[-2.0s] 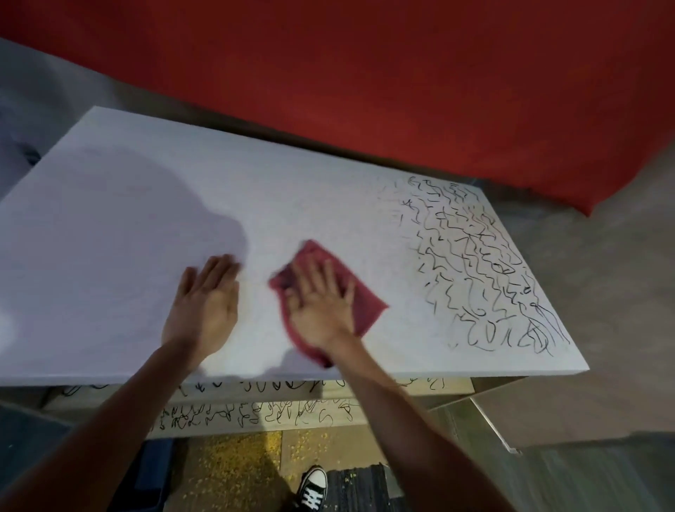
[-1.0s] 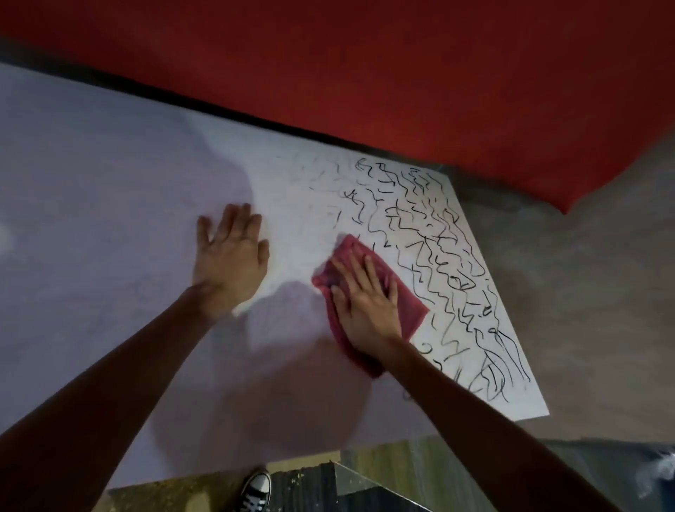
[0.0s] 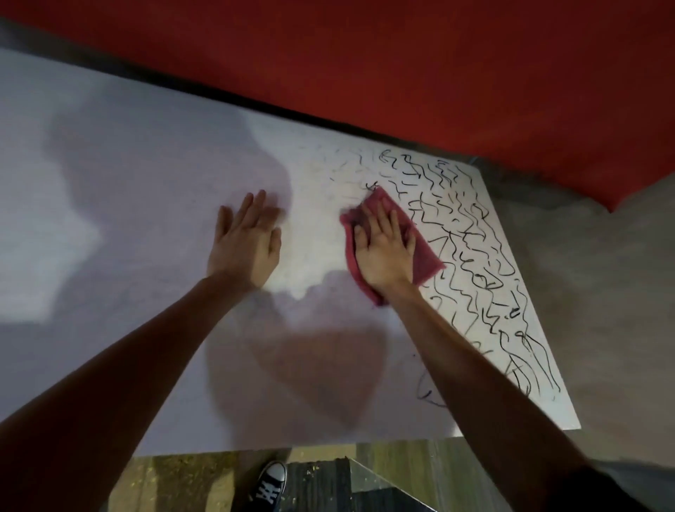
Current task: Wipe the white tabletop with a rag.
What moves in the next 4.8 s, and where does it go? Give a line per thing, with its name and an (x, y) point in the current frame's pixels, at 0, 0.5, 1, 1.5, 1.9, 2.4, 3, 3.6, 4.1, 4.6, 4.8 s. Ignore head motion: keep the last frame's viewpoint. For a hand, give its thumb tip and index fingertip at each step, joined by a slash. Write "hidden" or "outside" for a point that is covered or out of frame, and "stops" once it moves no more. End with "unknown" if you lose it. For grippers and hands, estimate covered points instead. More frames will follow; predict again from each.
pink-red rag: (388, 246) (370, 224) (287, 305) (317, 345) (323, 205) (375, 263) (358, 264) (366, 200) (357, 159) (368, 233) (360, 168)
left hand: (274, 228)/(276, 199) (205, 229)/(199, 191) (201, 224)/(198, 187) (201, 224)/(197, 188) (202, 224)/(198, 188) (275, 188)/(256, 154) (283, 182)/(261, 149) stops
right hand: (359, 226)/(365, 205) (337, 204)/(345, 185) (236, 291)/(237, 262) (271, 326)/(280, 287) (290, 185)/(303, 166) (338, 243)/(343, 221) (321, 252)/(323, 230) (339, 179)/(347, 160) (333, 134)/(338, 134) (338, 214)/(340, 184) (335, 145)/(342, 130)

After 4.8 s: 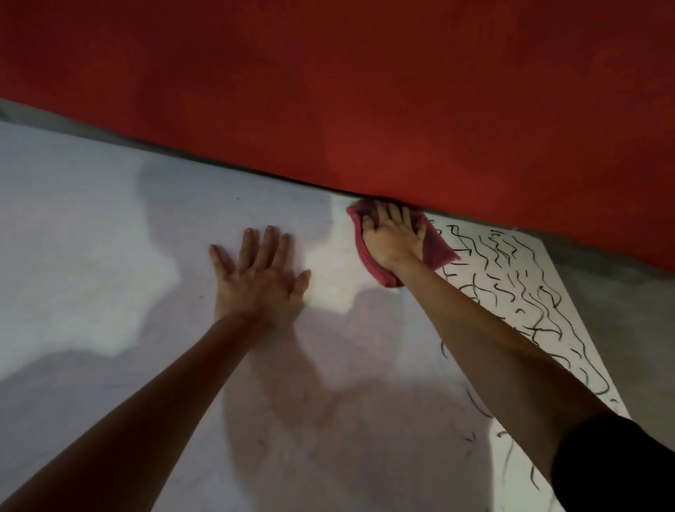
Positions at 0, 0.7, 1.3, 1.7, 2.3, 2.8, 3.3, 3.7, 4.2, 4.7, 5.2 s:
pink-red rag: (398, 241) (398, 272) outside outside outside outside outside (457, 439) outside (437, 371) (428, 368)
left hand: (305, 267)/(285, 226) (310, 271)/(288, 228) (313, 314)/(304, 269) (317, 423)/(312, 355) (314, 422)/(312, 362) (324, 430)/(317, 362) (322, 420)/(319, 355) (318, 422)/(315, 359) outside/(479, 446) (513, 391)/(482, 322) (504, 385)/(461, 341)
right hand: (370, 217)/(378, 198) (366, 247)/(371, 219) (422, 510)/(430, 429) (469, 494)/(501, 445) (534, 510)/(573, 476) outside outside/(390, 444) (414, 404)/(437, 359) outside/(578, 440) (526, 388)/(527, 349) (526, 387)/(525, 350)

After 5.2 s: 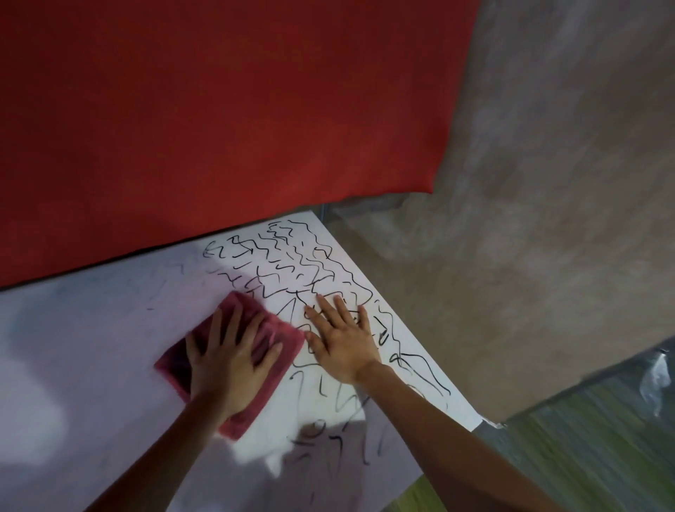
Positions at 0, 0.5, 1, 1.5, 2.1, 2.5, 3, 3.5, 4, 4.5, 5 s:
pink-red rag: (231, 362) (204, 307) (206, 304) (206, 273) (209, 312) (212, 294) (219, 347) (216, 277) (215, 328) (214, 282) (218, 291)
left hand: (282, 340)/(263, 324) (247, 285)/(226, 260) (250, 282)/(228, 261) (246, 254)/(225, 233) (250, 296)/(231, 266) (252, 278)/(233, 251) (260, 331)/(243, 318) (255, 261)/(235, 237) (257, 318)/(240, 300) (254, 263)/(232, 240) (263, 279)/(240, 247)
right hand: (307, 330)/(306, 302) (295, 293)/(301, 268) (295, 293)/(301, 267) (294, 291)/(301, 265) (294, 292)/(302, 266) (296, 293)/(303, 266) (295, 294)/(303, 267) (294, 292)/(302, 266) (293, 288)/(301, 265) (293, 292)/(302, 267) (298, 291)/(301, 264)

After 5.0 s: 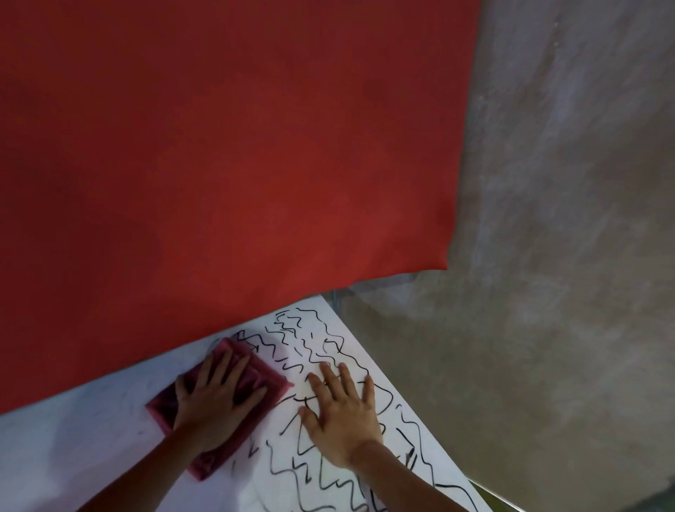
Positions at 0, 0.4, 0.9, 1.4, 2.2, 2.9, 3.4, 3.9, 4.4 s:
pink-red rag: (217, 405) (220, 378) (215, 423) (222, 364) (238, 421) (287, 365) (329, 361) (272, 371) (214, 374)
left hand: (266, 391)/(245, 346) (260, 357)/(240, 328) (257, 411)/(250, 359) (261, 342)/(244, 313) (155, 415)/(140, 385) (142, 424)/(142, 381) stops
right hand: (305, 408)/(310, 363) (298, 400)/(311, 366) (301, 408)/(310, 366) (297, 393)/(305, 370) (200, 408)/(212, 373) (242, 355)/(246, 340) (288, 361)/(287, 340) (232, 383)/(223, 362) (172, 386)/(163, 363)

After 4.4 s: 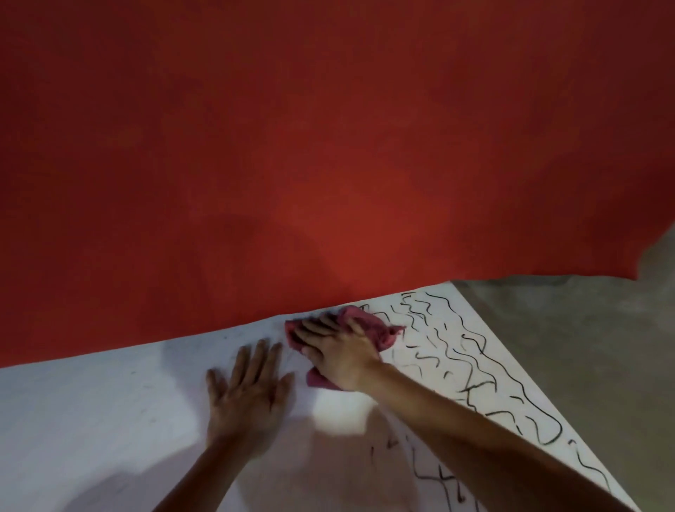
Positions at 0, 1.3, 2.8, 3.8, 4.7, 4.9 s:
pink-red rag: (342, 345) (399, 351) (401, 369) (387, 368) (416, 328) (408, 329)
right hand: (303, 348)/(293, 322) (365, 347)/(351, 315) (358, 367)/(354, 364) (343, 364)/(339, 350) (370, 319)/(375, 305) (369, 324)/(360, 304)

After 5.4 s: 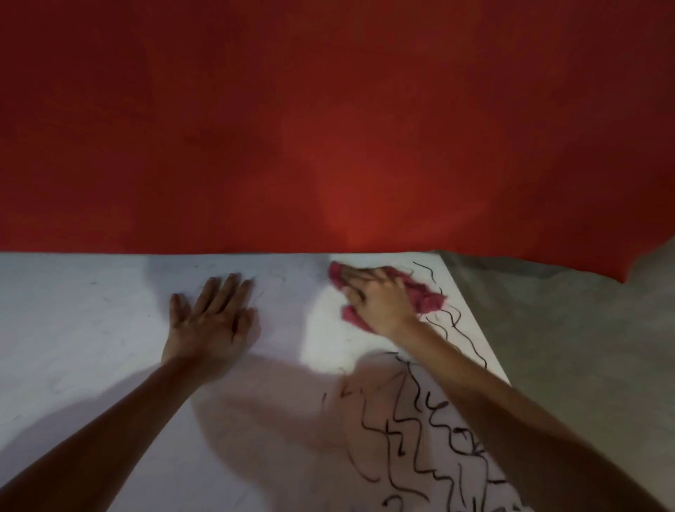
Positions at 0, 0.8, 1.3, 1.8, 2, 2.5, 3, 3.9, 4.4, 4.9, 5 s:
pink-red rag: (384, 297) (452, 289) (456, 292) (459, 330) (449, 288) (433, 292) (436, 315) (433, 334) (423, 316) (425, 293) (425, 283)
right hand: (347, 282)/(340, 262) (418, 269)/(421, 261) (421, 270)/(428, 266) (426, 301)/(422, 289) (417, 265)/(421, 261) (397, 274)/(394, 261) (395, 295)/(391, 281) (393, 315)/(388, 297) (383, 293)/(383, 275) (387, 274)/(386, 262) (389, 260)/(392, 255)

